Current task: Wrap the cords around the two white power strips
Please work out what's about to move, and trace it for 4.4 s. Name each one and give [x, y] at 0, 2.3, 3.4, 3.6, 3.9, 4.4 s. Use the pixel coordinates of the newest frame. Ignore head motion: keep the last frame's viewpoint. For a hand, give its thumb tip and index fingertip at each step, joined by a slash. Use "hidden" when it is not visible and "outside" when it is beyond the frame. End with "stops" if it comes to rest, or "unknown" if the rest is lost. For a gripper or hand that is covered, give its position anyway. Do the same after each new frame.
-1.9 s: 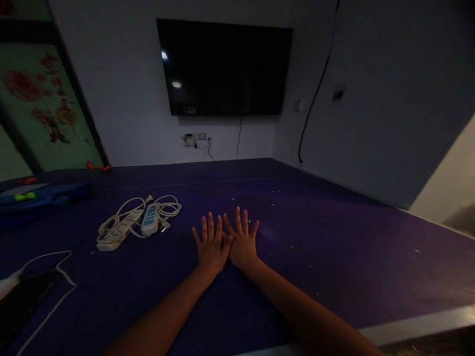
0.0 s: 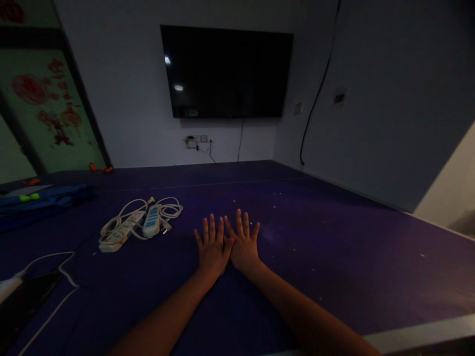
white power strip with blue sockets and cord: [152, 221] [152, 221] [152, 221] [158, 213] [162, 211] [222, 206]
right hand: [226, 237]/[225, 218] [240, 228]/[233, 239] [253, 214]/[253, 229] [252, 214]/[252, 228] [251, 215]/[250, 228] [240, 216]/[238, 214]

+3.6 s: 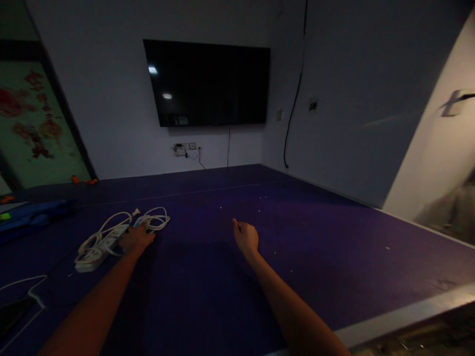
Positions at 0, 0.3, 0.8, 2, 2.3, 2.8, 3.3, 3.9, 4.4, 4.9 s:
white power strip with blue sockets and cord: [137, 226] [140, 224] [193, 218] [197, 235] [194, 243] [192, 243] [187, 241] [187, 242] [188, 242] [193, 243]
left hand: [153, 232]/[145, 225] [157, 229]/[147, 221] [199, 228]/[194, 211] [205, 251]/[202, 231] [215, 233]/[215, 227] [213, 224]/[219, 224] [199, 210]/[202, 208] [201, 208]/[203, 205] [210, 212]/[214, 212] unknown
right hand: [234, 220]/[235, 235] [232, 221]/[233, 234] [221, 223]/[221, 221] [235, 222]/[232, 225] [230, 226]/[227, 221] [219, 228]/[216, 214] [200, 247]/[210, 222] [208, 241]/[217, 215] [219, 237]/[223, 211] [221, 227]/[240, 209]

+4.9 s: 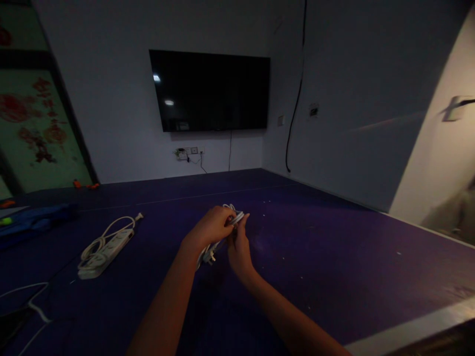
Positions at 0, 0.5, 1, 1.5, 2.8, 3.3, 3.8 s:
right hand: [229, 232]/[247, 213] [228, 234]/[251, 212] [222, 236]/[237, 210] [226, 234]/[227, 217] [226, 235]/[221, 234] [221, 238]/[225, 220] [231, 229]/[244, 209]

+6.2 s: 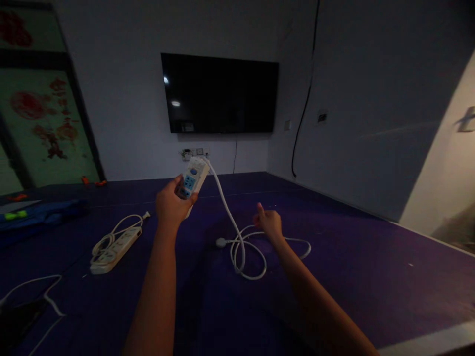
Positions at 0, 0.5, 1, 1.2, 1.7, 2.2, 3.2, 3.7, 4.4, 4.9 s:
white power strip with blue sockets and cord: [191, 182] [207, 184] [227, 197] [240, 202] [225, 182] [215, 178] [213, 208] [234, 226] [209, 169] [184, 180]
left hand: [196, 194]/[182, 175] [200, 198]/[199, 177] [226, 208]/[221, 186] [239, 229]/[236, 201] [229, 210]/[222, 196] [215, 198]/[208, 194] [196, 206]/[203, 200] [204, 226]/[218, 220] [200, 197]/[194, 181] [176, 198]/[167, 186]
right hand: [256, 203]/[253, 218] [239, 178]/[235, 173] [256, 167]/[248, 165] [259, 168]/[251, 165] [255, 169]/[251, 161] [230, 191]/[224, 188] [209, 211]/[225, 211] [227, 201]/[232, 210] [226, 187]/[219, 205] [224, 214]/[221, 216]

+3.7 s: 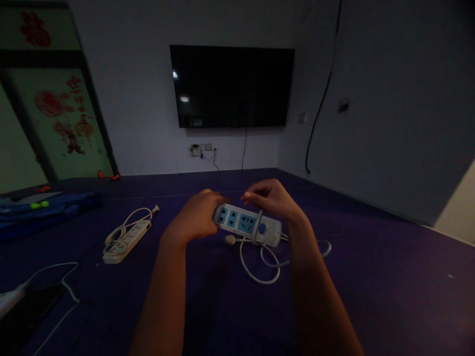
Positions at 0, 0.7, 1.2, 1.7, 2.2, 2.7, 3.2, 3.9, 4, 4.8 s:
white power strip with blue sockets and cord: [247, 223] [220, 162] [193, 173] [216, 189] [243, 212] [240, 181] [203, 169] [231, 206] [231, 208] [248, 222]
left hand: [214, 222]/[229, 216] [211, 191]/[204, 174] [186, 192]/[176, 179] [196, 203]/[199, 185] [213, 215]/[228, 201] [226, 206]/[223, 184] [203, 191]/[194, 183] [205, 211]/[215, 199] [205, 211]/[216, 199] [221, 234]/[233, 218]
right hand: [240, 195]/[245, 206] [238, 181]/[230, 201] [234, 210]/[231, 212] [242, 184]/[236, 185] [252, 185]/[251, 185] unknown

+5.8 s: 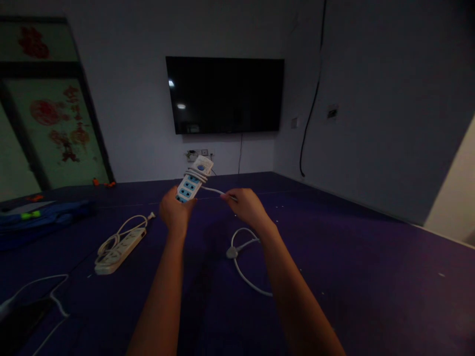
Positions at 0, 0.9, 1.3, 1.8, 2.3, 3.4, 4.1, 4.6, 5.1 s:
white power strip with blue sockets and cord: [194, 179] [222, 217] [230, 227] [239, 228] [236, 189] [201, 179] [216, 196] [206, 188] [191, 183]
left hand: [195, 199]/[185, 193] [195, 227]/[209, 212] [200, 234]/[215, 216] [215, 243]/[222, 224] [229, 214]/[223, 195] [200, 197]/[189, 185] [213, 209]/[200, 202] [211, 199]/[192, 201] [189, 192]/[176, 198]
right hand: [221, 197]/[224, 204] [222, 209]/[226, 209] [227, 211]/[231, 208] [234, 208]/[235, 213] [227, 196]/[222, 195] [222, 216]/[221, 220] [221, 203]/[220, 210] [216, 209]/[216, 214] [218, 271]/[208, 243]

